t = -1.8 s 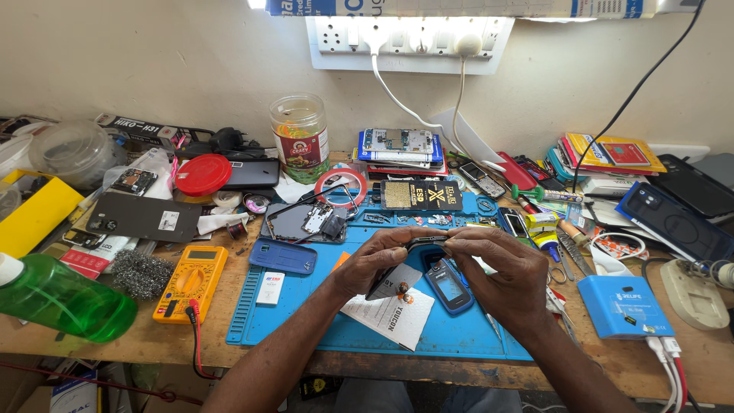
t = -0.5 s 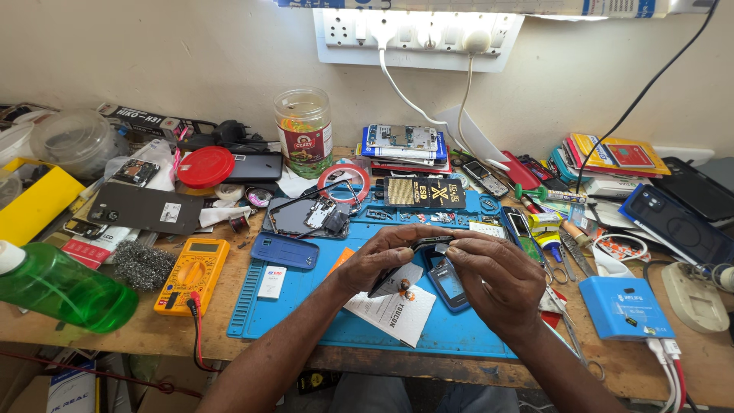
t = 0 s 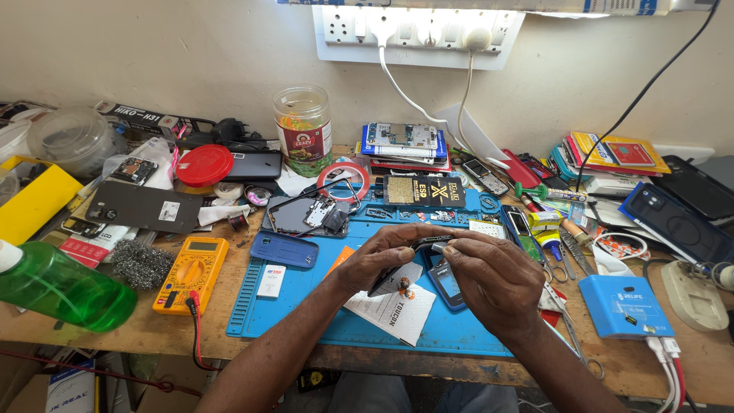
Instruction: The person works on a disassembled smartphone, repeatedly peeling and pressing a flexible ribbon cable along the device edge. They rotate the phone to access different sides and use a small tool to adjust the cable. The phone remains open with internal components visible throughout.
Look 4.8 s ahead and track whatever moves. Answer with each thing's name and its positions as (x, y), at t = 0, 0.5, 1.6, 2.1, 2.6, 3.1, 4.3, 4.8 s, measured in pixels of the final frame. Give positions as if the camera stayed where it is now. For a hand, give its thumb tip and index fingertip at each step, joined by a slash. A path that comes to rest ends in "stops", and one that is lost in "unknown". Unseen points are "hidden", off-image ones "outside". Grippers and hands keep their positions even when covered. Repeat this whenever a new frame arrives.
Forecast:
small thin metal blade: (439, 247) (438, 249) (451, 235) (442, 236) (443, 238) stops
right hand: (445, 259)/(448, 253) (444, 258)/(445, 254) (460, 243)/(462, 226) (454, 251)/(450, 238) (457, 251)/(453, 240) (451, 253)/(449, 244) stops

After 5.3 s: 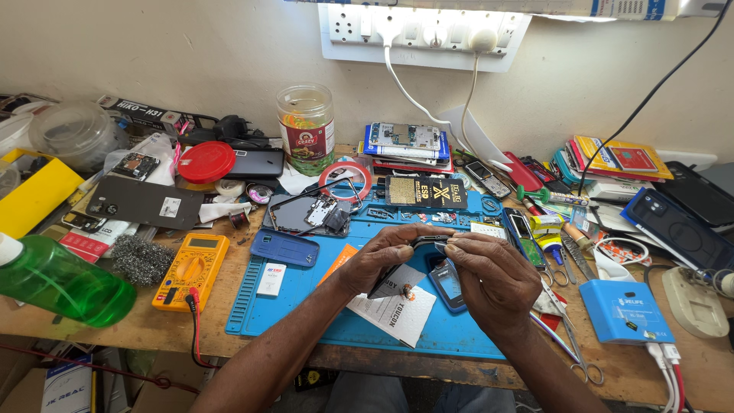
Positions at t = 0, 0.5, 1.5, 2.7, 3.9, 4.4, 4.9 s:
left hand: (407, 255)/(447, 235) (407, 256)/(447, 237) (407, 258)/(449, 239) (413, 261)/(450, 242) (424, 267)/(460, 248) (427, 267)/(461, 247) (426, 254)/(462, 239)
right hand: (453, 254)/(449, 248) (453, 253)/(449, 248) (457, 254)/(455, 240) (452, 253)/(454, 242) (464, 266)/(460, 245) (464, 259)/(460, 246) (476, 255)/(460, 240)

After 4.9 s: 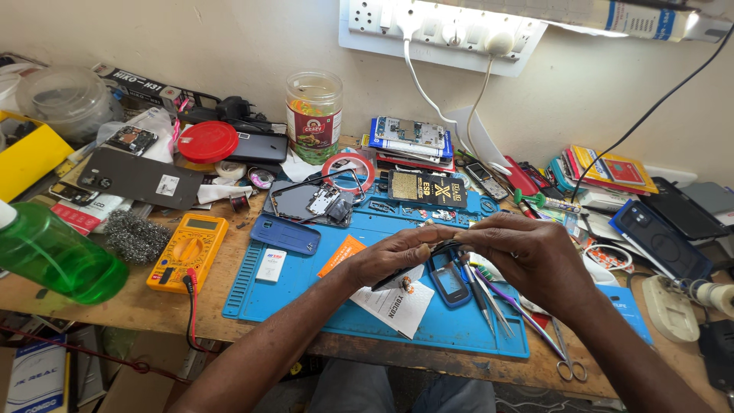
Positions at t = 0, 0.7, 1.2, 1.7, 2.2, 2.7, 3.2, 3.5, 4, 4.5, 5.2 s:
disassembled black smartphone: (409, 266) (416, 266) (421, 265) (418, 267) (416, 266) (416, 268) (413, 268) (413, 270) (432, 244) (408, 250) (392, 242)
small thin metal blade: hidden hidden hidden hidden hidden hidden hidden hidden (471, 246) (429, 261) (410, 262)
left hand: (426, 249)/(459, 237) (436, 246)/(469, 243) (436, 244)/(468, 238) (443, 246)/(475, 241) (446, 238)/(472, 220) (446, 234)/(470, 221) (444, 230)/(464, 213) (442, 233)/(468, 212) (436, 272)/(462, 222) (401, 266)/(418, 226) (399, 240)/(391, 210)
right hand: (474, 253)/(460, 237) (481, 254)/(464, 243) (478, 252)/(468, 238) (482, 258)/(455, 241) (477, 245)/(457, 233) (471, 250)/(451, 231) (454, 257)/(442, 243) (458, 260)/(431, 242) (468, 266)/(475, 229) (427, 274)/(433, 255) (414, 272)/(416, 263)

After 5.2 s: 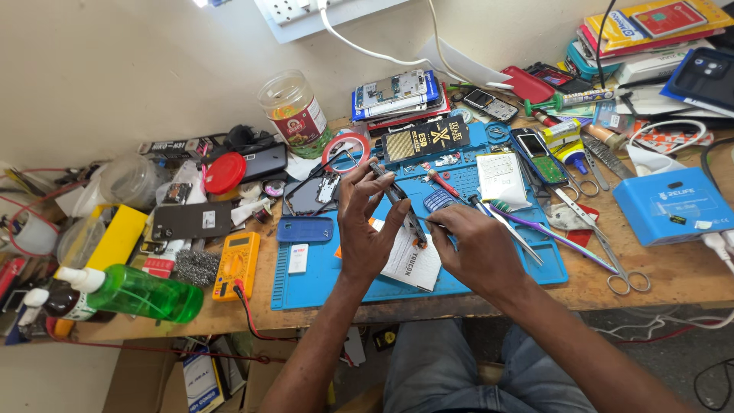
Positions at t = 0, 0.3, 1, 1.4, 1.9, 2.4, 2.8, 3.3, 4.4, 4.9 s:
disassembled black smartphone: (401, 206) (396, 209) (392, 217) (393, 220) (393, 220) (390, 224) (392, 224) (395, 224) (411, 234) (414, 235)
small thin metal blade: (427, 219) (420, 207) (406, 220) (401, 222) (412, 222) (416, 244) (415, 247) (409, 246) (415, 206) (417, 210)
left hand: (408, 202)/(391, 177) (405, 215)/(386, 184) (411, 239)/(386, 199) (413, 242)/(391, 207) (409, 241)/(397, 212) (407, 245)/(393, 217) (409, 247)/(396, 219) (414, 254)/(402, 224) (394, 226)/(427, 187) (398, 224)/(435, 184)
right hand: (433, 227)/(433, 218) (426, 214)/(428, 203) (417, 237)/(412, 213) (412, 247)/(406, 219) (420, 242)/(419, 218) (430, 256)/(424, 237) (426, 257)/(422, 242) (424, 255)/(422, 247) (433, 213)/(423, 201) (436, 215)/(423, 205)

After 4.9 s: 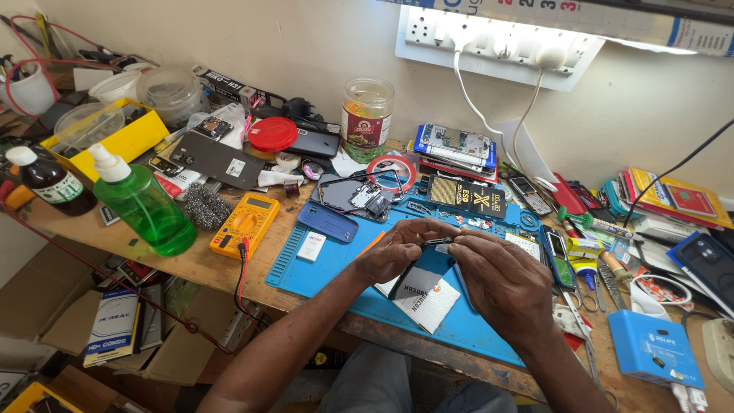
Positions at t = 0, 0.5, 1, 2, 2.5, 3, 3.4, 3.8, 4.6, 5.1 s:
small thin metal blade: (443, 248) (444, 248) (466, 229) (453, 227) (449, 234) (452, 235) (454, 237) (457, 238) (460, 249) (458, 251)
left hand: (415, 253)/(456, 233) (417, 253)/(457, 232) (418, 226)/(460, 222) (420, 229)/(458, 226) (423, 231)/(463, 237) (427, 239)/(465, 239) (427, 241)/(470, 240) (430, 239)/(470, 243) (432, 245)/(472, 240) (432, 249)/(471, 244)
right hand: (457, 260)/(452, 246) (459, 261)/(456, 245) (480, 244)/(480, 220) (462, 240)/(461, 226) (469, 242)/(458, 232) (465, 246)/(459, 228) (470, 247)/(455, 235) (472, 247)/(465, 228) (467, 269)/(464, 248) (464, 276)/(462, 252)

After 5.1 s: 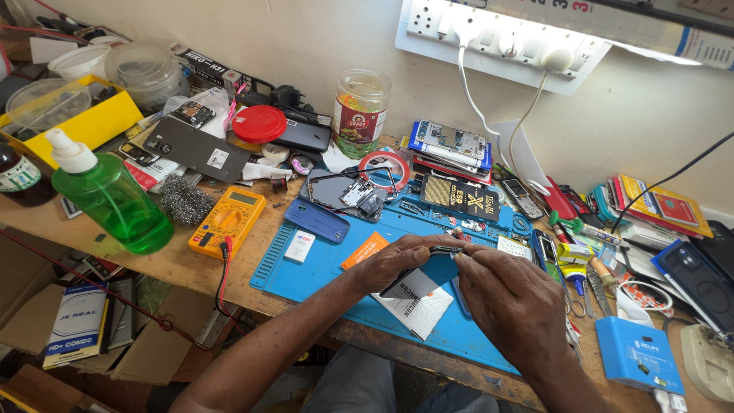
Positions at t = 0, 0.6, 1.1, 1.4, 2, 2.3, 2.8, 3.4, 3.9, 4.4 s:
left hand: (424, 252)/(463, 247) (428, 258)/(465, 252) (427, 255)/(468, 250) (425, 259)/(468, 252) (426, 260)/(469, 252) (427, 263)/(471, 255) (426, 263)/(469, 256) (428, 265)/(469, 259) (430, 267)/(471, 253) (431, 251)/(469, 235)
right hand: (458, 281)/(457, 257) (461, 278)/(456, 256) (465, 286)/(469, 271) (461, 286)/(466, 271) (459, 286)/(462, 272) (461, 290)/(461, 270) (465, 291)/(461, 268) (475, 272)/(465, 257) (478, 275)/(465, 249) (486, 273)/(456, 243)

